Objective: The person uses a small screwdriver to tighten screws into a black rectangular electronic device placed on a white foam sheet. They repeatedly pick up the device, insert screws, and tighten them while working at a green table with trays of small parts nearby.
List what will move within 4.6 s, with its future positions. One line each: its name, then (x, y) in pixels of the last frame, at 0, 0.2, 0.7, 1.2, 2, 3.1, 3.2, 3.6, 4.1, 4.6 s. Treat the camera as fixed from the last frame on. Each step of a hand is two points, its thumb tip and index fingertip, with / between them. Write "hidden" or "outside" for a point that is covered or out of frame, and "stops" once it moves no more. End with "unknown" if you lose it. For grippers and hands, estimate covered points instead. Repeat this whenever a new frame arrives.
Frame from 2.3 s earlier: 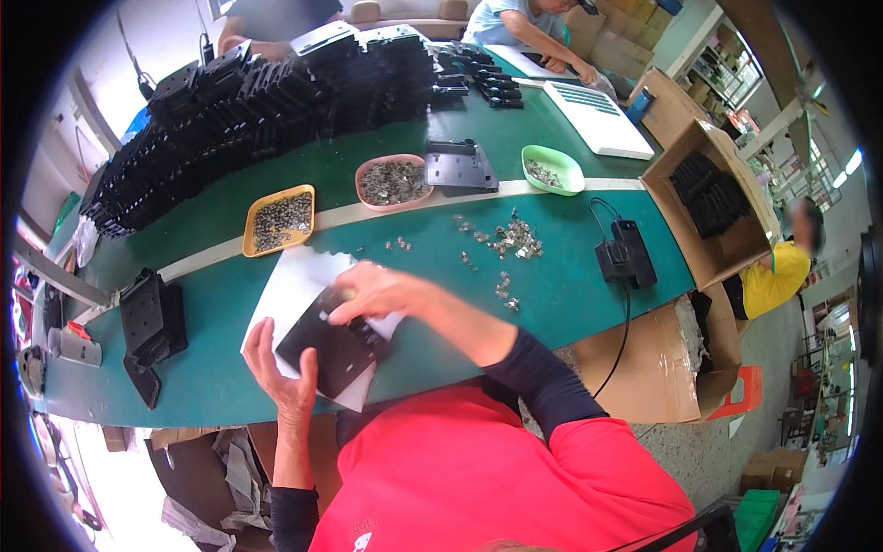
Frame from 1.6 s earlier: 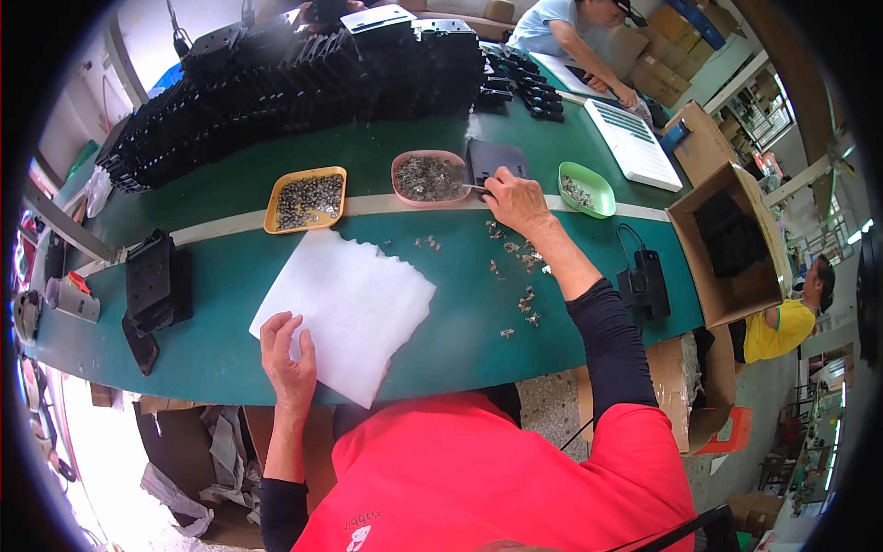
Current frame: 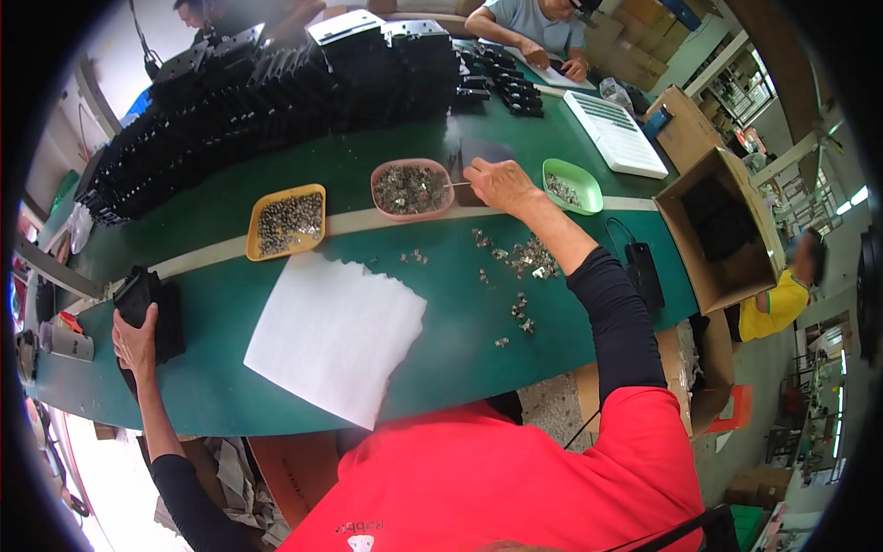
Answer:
black rectangular device housing: (138, 304) (138, 297) (128, 303) (270, 331) (341, 344) (341, 344) (341, 344) (341, 344) (341, 344) (348, 343)
small yellow-handled screwdriver: (469, 182) (485, 182) (485, 226) (502, 211) (437, 274) (492, 270) (488, 276) (459, 296) (423, 319) (397, 286)
small metal clip: hidden hidden hidden hidden (409, 302) hidden hidden (414, 323) (405, 338) (382, 307)
left hand: (151, 307)/(114, 308) (141, 306)/(114, 306) (131, 311)/(100, 308) (229, 349)/(269, 311) (404, 319)/(407, 311) (432, 297)/(428, 302) (429, 293)/(429, 302) (407, 320)/(417, 324) (397, 337)/(400, 337) (367, 328)/(349, 299)
right hand: (475, 186)/(474, 181) (479, 184)/(483, 179) (477, 234)/(479, 228) (490, 231)/(487, 226) (416, 299)/(414, 291) (460, 275)/(460, 261) (453, 282)/(453, 269) (423, 325)/(419, 321) (408, 334)/(407, 338) (388, 310)/(388, 314)

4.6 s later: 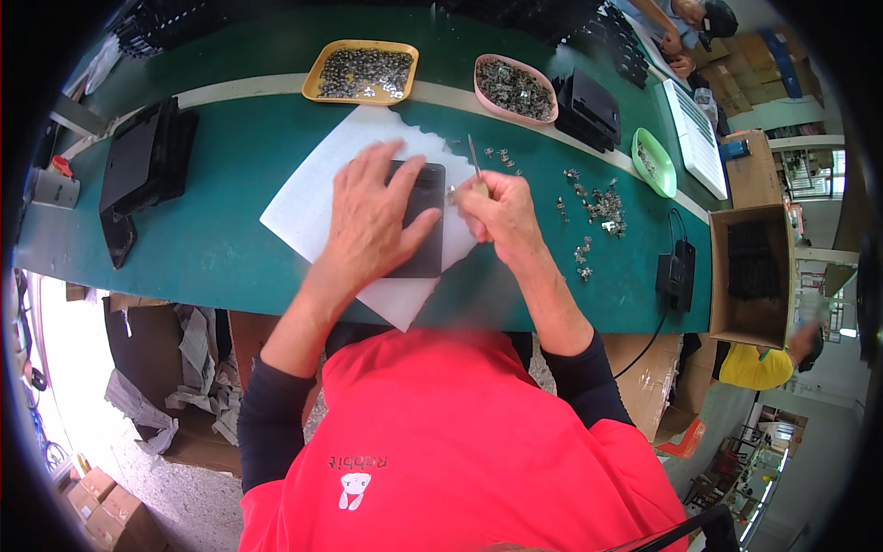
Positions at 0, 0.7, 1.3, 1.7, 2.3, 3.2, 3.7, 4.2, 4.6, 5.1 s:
black rectangular device housing: (402, 221) (413, 234) (415, 234) (416, 237) (415, 248) (411, 253) (411, 252) (420, 238) stops
small yellow-handled screwdriver: (479, 177) (460, 168) (458, 164) (454, 171) (406, 159) (411, 195) (405, 191) (396, 194) hidden hidden
left hand: (427, 211)/(419, 171) (433, 230)/(413, 175) (435, 230)/(414, 176) (431, 230)/(407, 177) (395, 210)/(369, 192) (398, 210)/(375, 192) (386, 208)/(372, 188) (393, 212)/(377, 193) (393, 214)/(375, 193) (397, 212)/(380, 198)
right hand: (460, 199)/(455, 204) (449, 183)/(454, 187) (440, 181)/(447, 182) (431, 183)/(439, 186) (409, 168)/(396, 153) (437, 231)/(417, 191) (438, 213)/(413, 186) (429, 218)/(408, 189) (420, 224)/(411, 192) (417, 220)/(419, 207)

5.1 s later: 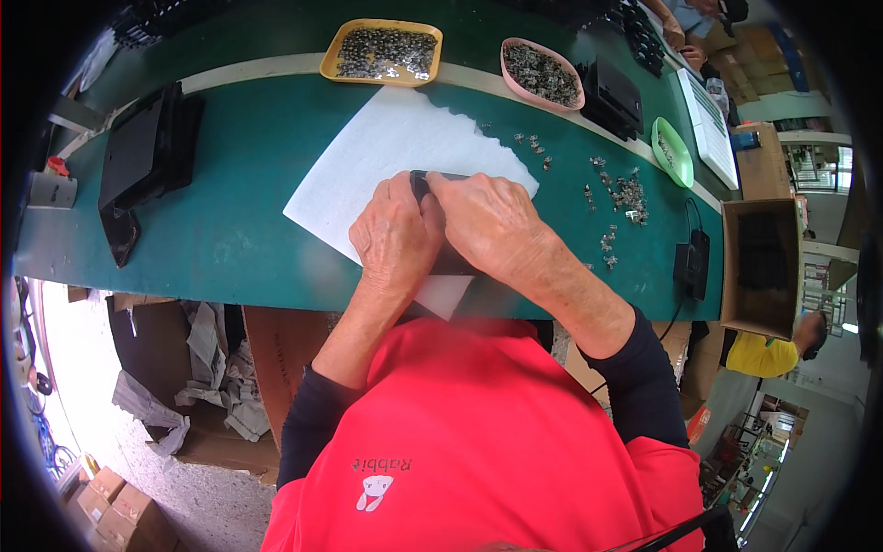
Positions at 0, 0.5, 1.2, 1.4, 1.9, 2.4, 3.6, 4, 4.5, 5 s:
black rectangular device housing: (453, 225) (456, 224) (465, 222) (465, 223) (465, 225) (463, 225) (440, 235) (431, 216) stops
small yellow-handled screwdriver: hidden hidden (436, 174) (442, 175) (437, 174) (436, 174) (515, 190) (515, 189) (487, 122) (500, 120)
left hand: (427, 198)/(407, 183) (427, 197)/(411, 185) (428, 194)/(411, 180) (426, 196)/(406, 177) (422, 198)/(400, 176) (422, 198)/(405, 178) (425, 194)/(423, 172) (430, 131)/(434, 118) (408, 78)/(410, 79) (400, 69)/(402, 60)
right hand: (449, 206)/(449, 193) (452, 197)/(458, 202) (472, 176)/(454, 184) (484, 189)/(447, 177) (480, 192)/(453, 183) (461, 198)/(460, 194) (497, 198)/(495, 207) (498, 194)/(493, 202) (490, 132)/(490, 130) (480, 126)/(480, 123)

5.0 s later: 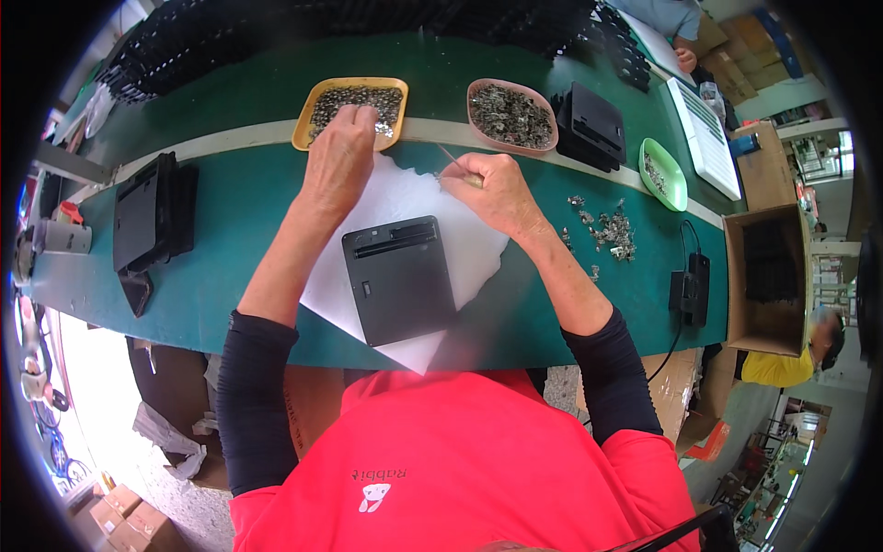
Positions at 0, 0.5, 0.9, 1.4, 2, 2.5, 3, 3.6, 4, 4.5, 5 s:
black rectangular device housing: (400, 279) (400, 279) (400, 279) (400, 279) (400, 279) (400, 279) (402, 280) (402, 282) (399, 281) (388, 297) (387, 299)
small yellow-handled screwdriver: (466, 174) (446, 204) (445, 232) (435, 240) (426, 232) (406, 242) (423, 280) (419, 275) (415, 272) (399, 300) (394, 304)
small metal spring contact: hidden (415, 220) (406, 239) (396, 262) (405, 231) hidden hidden hidden hidden hidden hidden
left hand: (366, 132)/(367, 123) (408, 217)/(413, 215) (401, 264)/(401, 255) (393, 278)/(385, 269) (393, 270)/(387, 265) (395, 271)/(388, 267) (364, 265)/(364, 248) (352, 259)/(356, 251) (346, 256)/(349, 250) (336, 267)/(333, 257) (339, 258)/(334, 254)
right hand: (446, 183)/(448, 178) (420, 225)/(421, 221) (408, 256)/(406, 254) (406, 260)/(407, 254) (412, 235)/(410, 226) (412, 244)/(403, 230) (435, 264)/(403, 224) (435, 261)/(405, 228) (429, 261)/(405, 228) (417, 285)/(399, 246) (411, 282)/(402, 255)

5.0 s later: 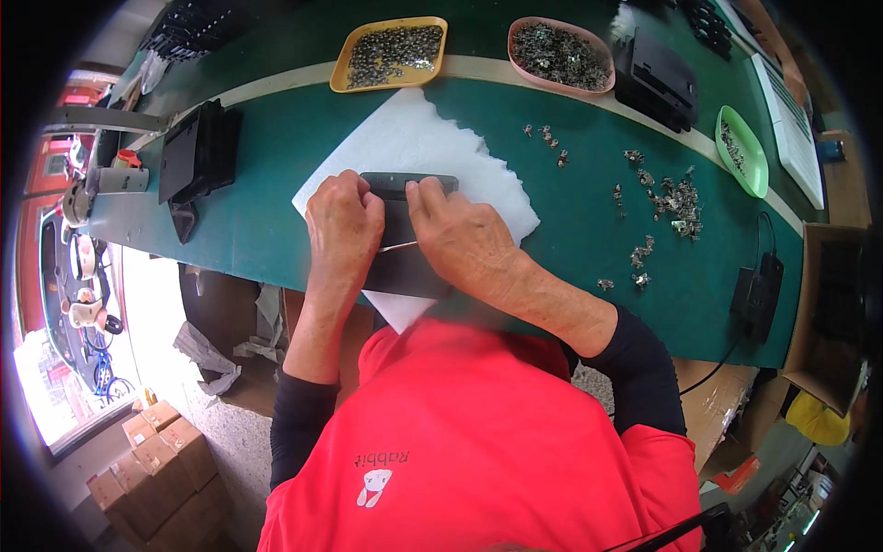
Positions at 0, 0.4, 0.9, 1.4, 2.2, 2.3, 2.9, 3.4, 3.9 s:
small yellow-handled screwdriver: (415, 243) (414, 245) (423, 242) (401, 206) (385, 190) (416, 179) (435, 183) (433, 185) (419, 185)
left hand: (365, 192)/(361, 187) (364, 193)/(361, 194) (374, 216)/(366, 189) (378, 218)/(367, 193) (376, 219)/(372, 194) (375, 218)/(371, 193) (385, 218)/(409, 183) (385, 218)/(411, 188) (390, 220)/(416, 195)
right hand: (437, 222)/(429, 192) (438, 224)/(425, 188) (439, 227)/(424, 183) (435, 226)/(427, 206) (413, 206)/(409, 200) (438, 193)/(429, 185) (465, 197)/(443, 179) (463, 200)/(440, 180) (436, 211)/(443, 209)

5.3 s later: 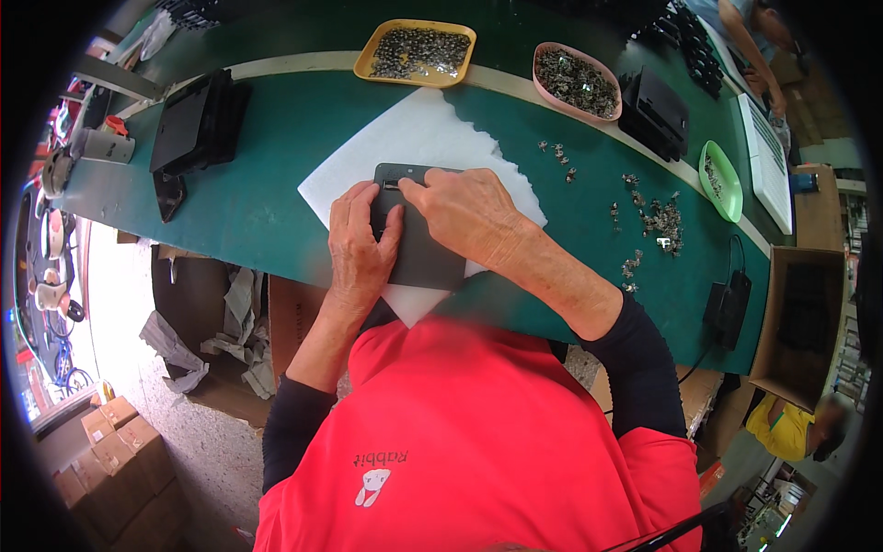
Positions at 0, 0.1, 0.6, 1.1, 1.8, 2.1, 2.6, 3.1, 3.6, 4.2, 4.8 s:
black rectangular device housing: (421, 226) (421, 227) (424, 228) (419, 221) (392, 191) stops
small yellow-handled screwdriver: (403, 186) (402, 186) (441, 172) (480, 161) (471, 178) (454, 213) (456, 217) (450, 219) (477, 176) (491, 140) (475, 187)
left hand: (395, 210)/(375, 184) (394, 211)/(377, 184) (390, 215)/(377, 187) (386, 193)/(366, 158) (420, 243)/(424, 225) (428, 231)/(425, 209) (429, 223)/(429, 215) (425, 223)/(426, 212) (423, 211)/(422, 189) (437, 205)/(424, 185) (444, 210)/(428, 185)
right hand: (431, 204)/(414, 189) (430, 206)/(414, 190) (387, 202)/(389, 201) (470, 173)/(470, 168) (469, 187)/(473, 184) (466, 210)/(468, 212) (469, 217)/(468, 221) (471, 238)/(468, 231) (481, 192)/(478, 189) (472, 137)/(464, 136) (456, 193)/(452, 172)

